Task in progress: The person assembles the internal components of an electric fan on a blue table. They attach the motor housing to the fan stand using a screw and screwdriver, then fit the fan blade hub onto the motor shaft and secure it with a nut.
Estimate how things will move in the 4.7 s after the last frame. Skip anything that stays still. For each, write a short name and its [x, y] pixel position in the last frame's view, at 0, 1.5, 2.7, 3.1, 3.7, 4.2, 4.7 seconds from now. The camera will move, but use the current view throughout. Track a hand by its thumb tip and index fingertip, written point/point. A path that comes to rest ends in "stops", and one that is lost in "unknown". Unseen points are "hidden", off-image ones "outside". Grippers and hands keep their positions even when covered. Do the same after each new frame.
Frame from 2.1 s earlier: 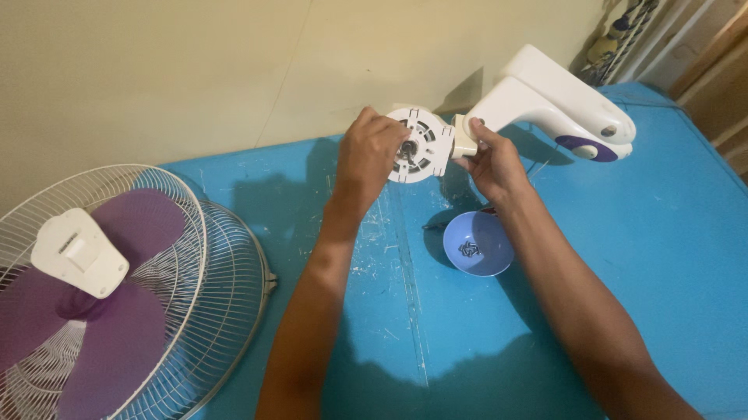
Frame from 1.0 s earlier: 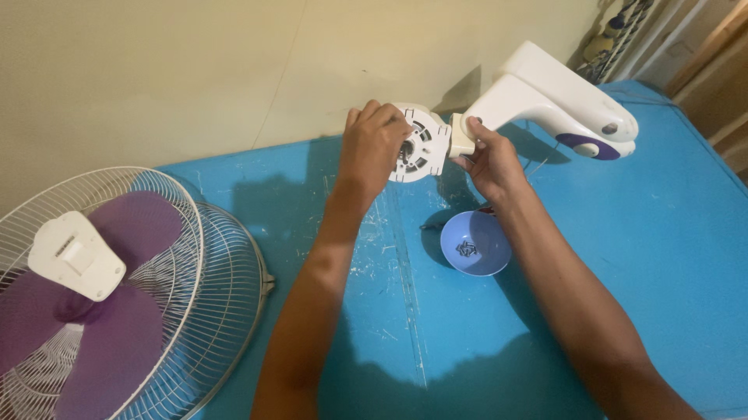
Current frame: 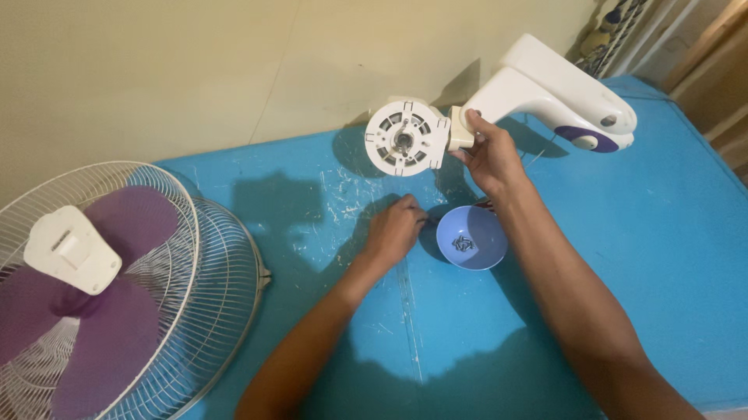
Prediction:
screwdriver with stars-and-stripes handle: hidden [367, 182] [373, 150] [380, 156] [379, 131] [378, 123] [369, 119]
left hand: [425, 222]/[426, 215] [380, 205]/[382, 144] [392, 145]/[376, 129] [388, 154]/[389, 134] [397, 138]/[369, 114] [370, 134]/[376, 109] [372, 136]/[354, 110]

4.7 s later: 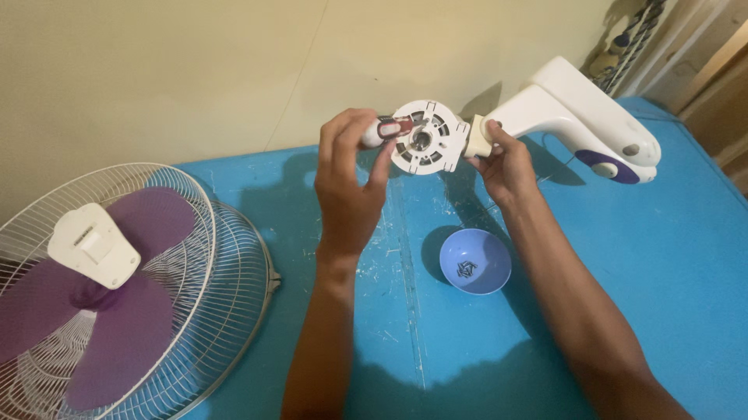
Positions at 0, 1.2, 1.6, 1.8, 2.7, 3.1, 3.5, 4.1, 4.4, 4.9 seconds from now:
white fan motor housing with stand arm: [524, 112] [522, 113] [520, 110] [519, 112] [513, 117] [508, 122] [508, 123] [506, 136] stops
screwdriver with stars-and-stripes handle: [389, 128] [383, 138] [386, 121] [388, 133] [383, 139] [394, 128] [391, 134] [415, 147] [419, 160] [425, 218]
left hand: [391, 144]/[374, 119] [386, 134]/[367, 114] [382, 137]/[364, 102] [390, 139]/[370, 117] [402, 134]/[372, 113] [391, 135]/[388, 102] [403, 137]/[392, 120] [408, 152]/[431, 133] [415, 169]/[429, 137] [428, 260]/[437, 252]
right hand: [493, 123]/[481, 123] [491, 125]/[480, 125] [489, 123]/[478, 125] [486, 126]/[476, 127] [481, 130]/[471, 132] [475, 135]/[467, 138] [478, 135]/[467, 136] [474, 148]/[463, 154] [482, 149]/[469, 155] [499, 167]/[504, 183]

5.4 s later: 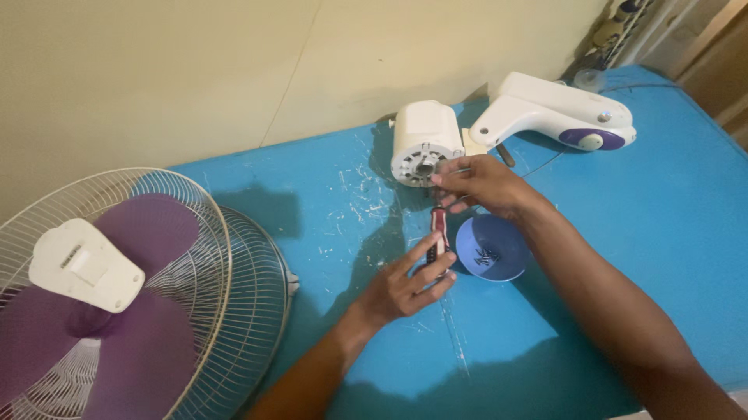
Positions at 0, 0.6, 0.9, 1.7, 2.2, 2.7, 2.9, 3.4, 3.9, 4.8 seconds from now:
screwdriver with stars-and-stripes handle: [438, 224] [428, 220] [430, 218] [423, 221] [421, 217] [433, 214] [427, 213] [434, 210] [427, 208] [433, 202]
left hand: [444, 275]/[448, 273] [443, 267]/[438, 255] [445, 267]/[444, 256] [445, 259]/[420, 237] [443, 255]/[423, 235] [433, 251]/[440, 241] [448, 256]/[429, 242] [437, 249]/[444, 238] [449, 247]/[420, 233] [443, 244]/[432, 225]
right hand: [438, 181]/[436, 180] [426, 178]/[423, 184] [426, 178]/[422, 180] [425, 172]/[422, 176] [428, 169]/[420, 172] [424, 172]/[427, 181] [426, 167]/[421, 173] [424, 172]/[432, 184] [424, 168]/[424, 177] [426, 165]/[429, 177]

